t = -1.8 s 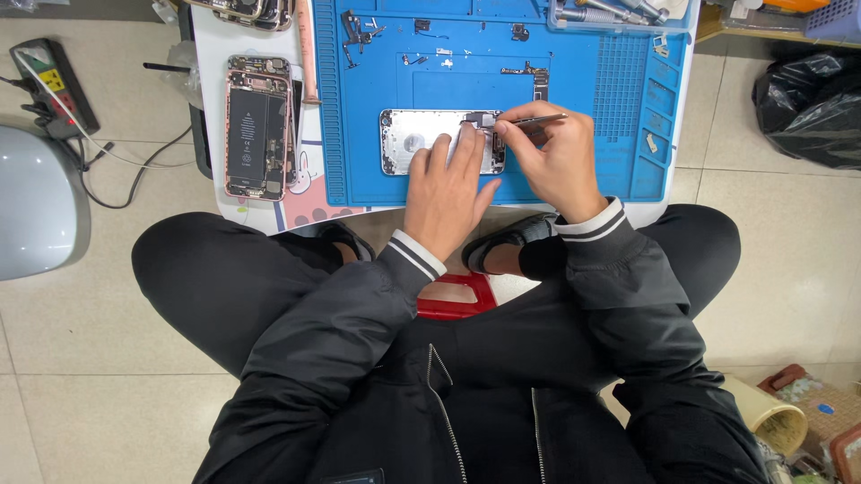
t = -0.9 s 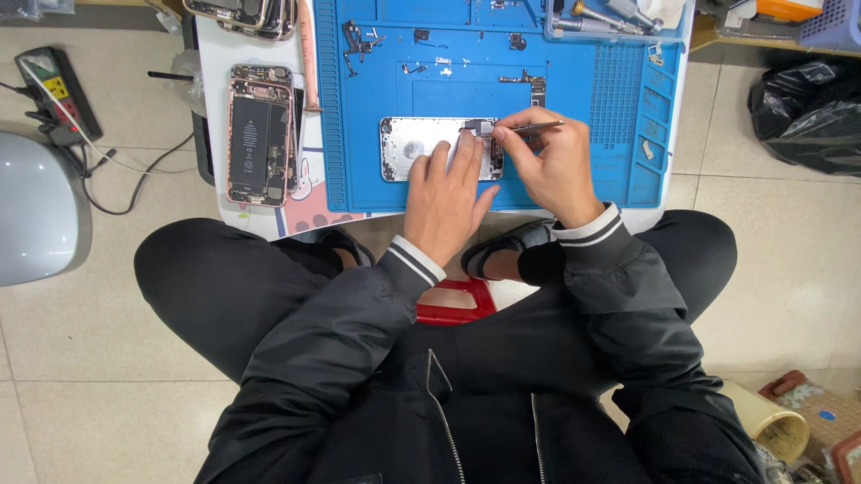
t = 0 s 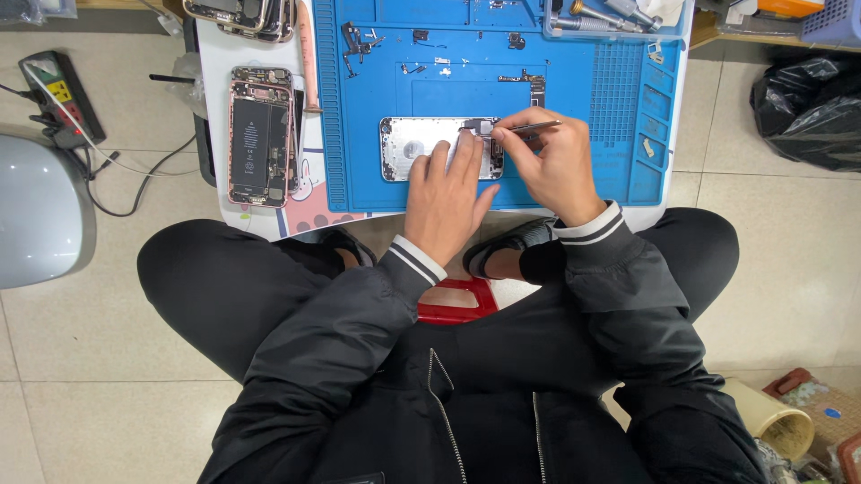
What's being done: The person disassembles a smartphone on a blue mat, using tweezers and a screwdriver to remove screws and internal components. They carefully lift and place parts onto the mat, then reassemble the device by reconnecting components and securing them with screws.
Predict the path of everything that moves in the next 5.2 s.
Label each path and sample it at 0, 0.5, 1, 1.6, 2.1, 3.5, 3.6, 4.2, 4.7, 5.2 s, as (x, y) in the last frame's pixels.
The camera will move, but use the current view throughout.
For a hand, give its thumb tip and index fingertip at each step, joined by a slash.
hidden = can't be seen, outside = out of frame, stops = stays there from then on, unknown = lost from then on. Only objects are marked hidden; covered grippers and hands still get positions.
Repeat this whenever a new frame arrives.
curved metal tweezers: (526, 128) (523, 128) (522, 127) (521, 129) (521, 128) (521, 128) (521, 128) (526, 127) (607, 117) (580, 111)
right hand: (500, 127)/(495, 127) (499, 127)/(496, 128) (499, 127)/(495, 127) (498, 127)/(494, 127) (500, 127)/(494, 129) (498, 127)/(493, 128) (499, 128)/(494, 129) (500, 127)/(496, 127) (600, 104)/(591, 94) (607, 94)/(594, 79)

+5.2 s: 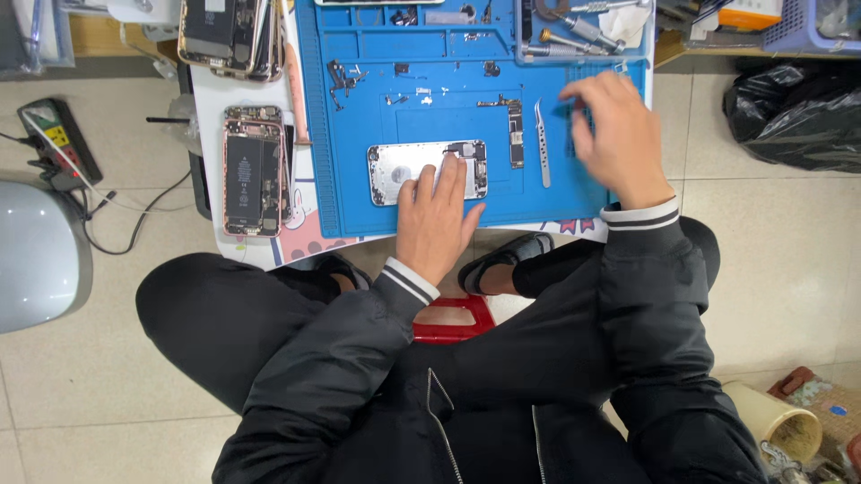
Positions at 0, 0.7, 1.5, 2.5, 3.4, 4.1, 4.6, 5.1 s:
silver precision screwdriver: (584, 28) (611, 40) (497, 135) (472, 149) (459, 135) stops
right hand: (578, 112)/(565, 99) (598, 37)/(601, 31) (481, 142)/(482, 133) (461, 149)/(468, 141) (455, 137)/(459, 130) (456, 130)/(456, 121) (463, 137)/(454, 130) (469, 129)/(456, 125)

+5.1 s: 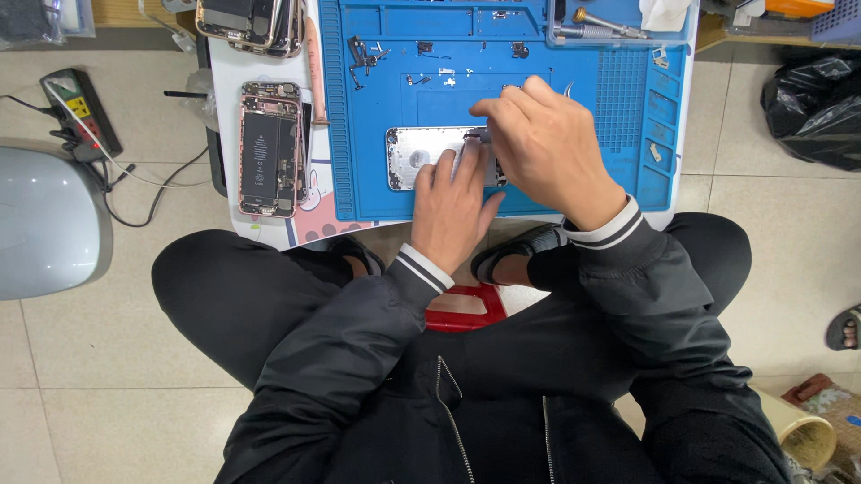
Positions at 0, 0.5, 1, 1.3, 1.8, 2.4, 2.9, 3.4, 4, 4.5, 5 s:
silver precision screwdriver: (486, 125) (485, 125) (489, 127) (503, 133) (494, 137) (492, 141) (491, 145) (471, 154) (466, 154) (477, 156) (482, 154)
left hand: (504, 192)/(481, 144) (503, 191)/(480, 145) (504, 192)/(479, 147) (504, 192)/(482, 150) (503, 195)/(485, 153) (494, 195)/(476, 160) (488, 187)/(469, 155) (474, 182)/(452, 152) (473, 171)/(450, 151) (464, 149)/(457, 150) (462, 147)/(459, 149)
right hand: (495, 113)/(482, 109) (491, 111)/(482, 109) (486, 120)/(481, 111) (496, 123)/(492, 139) (502, 141)/(498, 135) (485, 147)/(494, 134) (484, 142)/(487, 132) (478, 148)/(474, 138) (472, 148)/(473, 145) (486, 145)/(481, 139) (486, 148)/(485, 147)

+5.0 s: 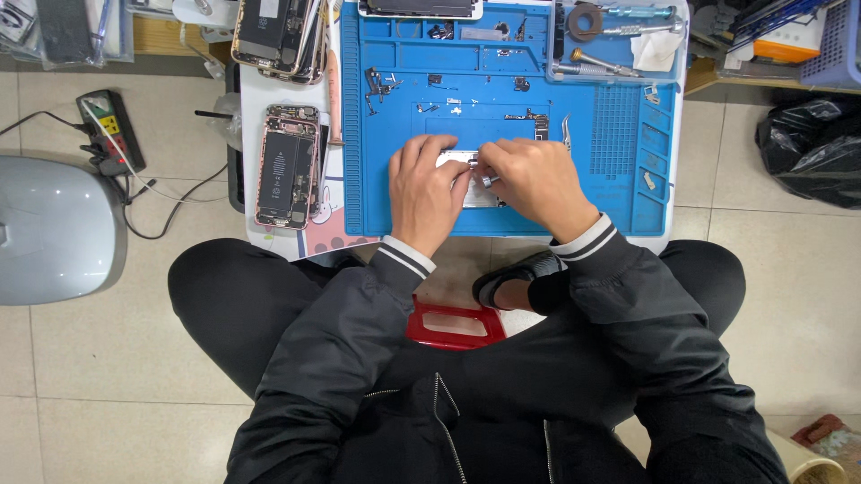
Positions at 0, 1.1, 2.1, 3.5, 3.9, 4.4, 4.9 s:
silver precision screwdriver: (486, 176) (490, 176) (471, 177) (492, 168) (549, 127) (644, 43) (628, 48)
right hand: (490, 171)/(489, 170) (487, 171)/(490, 165) (471, 165)/(475, 161) (485, 159)/(483, 161) (530, 126)/(526, 122) (659, 39)/(659, 41) (637, 56)/(640, 53)

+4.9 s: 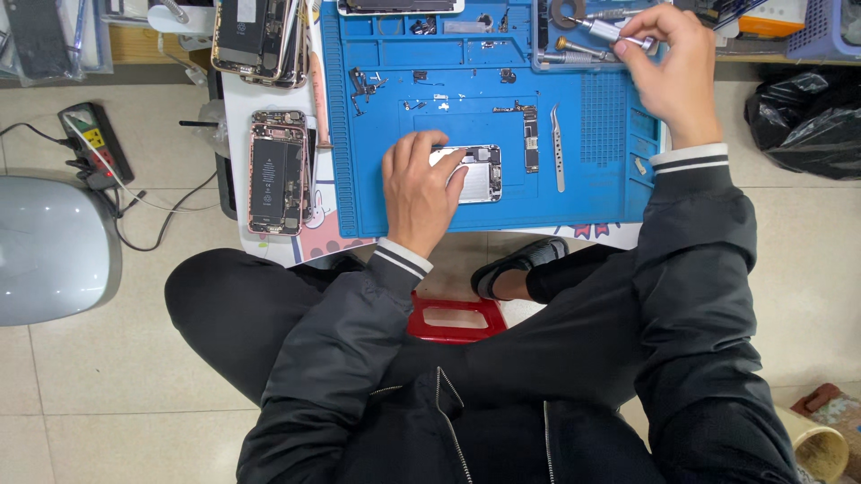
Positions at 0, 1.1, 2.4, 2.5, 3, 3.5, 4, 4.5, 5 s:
curved metal tweezers: (558, 149) (581, 157) (619, 66) (618, 69) (524, 149) (530, 137) (532, 167) (526, 168) (524, 170)
silver precision screwdriver: (612, 32) (596, 39) stops
left hand: (461, 165)/(461, 154) (473, 203)/(459, 170) (450, 197)/(457, 179) (449, 196)/(461, 174) (471, 172)/(471, 174) (471, 170)/(470, 173) (465, 163)/(467, 164) stops
right hand: (622, 40)/(624, 36) (585, 126)/(594, 125) (590, 75)/(588, 80) (590, 76)/(585, 84) (498, 160)/(495, 163) (506, 154)/(501, 160) (497, 171)/(494, 174) stops

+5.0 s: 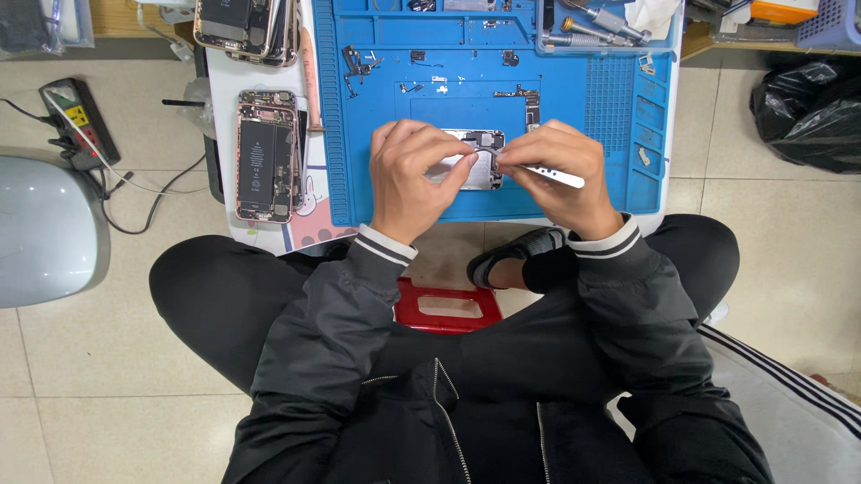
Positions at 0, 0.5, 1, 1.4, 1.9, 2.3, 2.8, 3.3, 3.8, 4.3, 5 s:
curved metal tweezers: (541, 171) (545, 144) (515, 129) (508, 132) (507, 133) (510, 132) (505, 133) (507, 133) (508, 148) (515, 140) (514, 139)
left hand: (468, 154)/(470, 154) (471, 153)/(471, 148) (459, 158)/(455, 142) (461, 157)/(456, 144) (460, 159)/(457, 140) (461, 159)/(459, 142) (461, 159)/(458, 141) (462, 161)/(459, 140) (463, 160)/(455, 145) (460, 159)/(455, 138) (463, 158)/(460, 150)
right hand: (496, 159)/(494, 166) (501, 145)/(501, 144) (492, 128)/(484, 127) (486, 131)/(482, 130) (486, 132)/(481, 131) (487, 130)/(482, 129) (485, 130)/(479, 131) (487, 134)/(484, 133) (485, 147)/(481, 144) (489, 139)/(485, 138) (487, 138)/(484, 138)

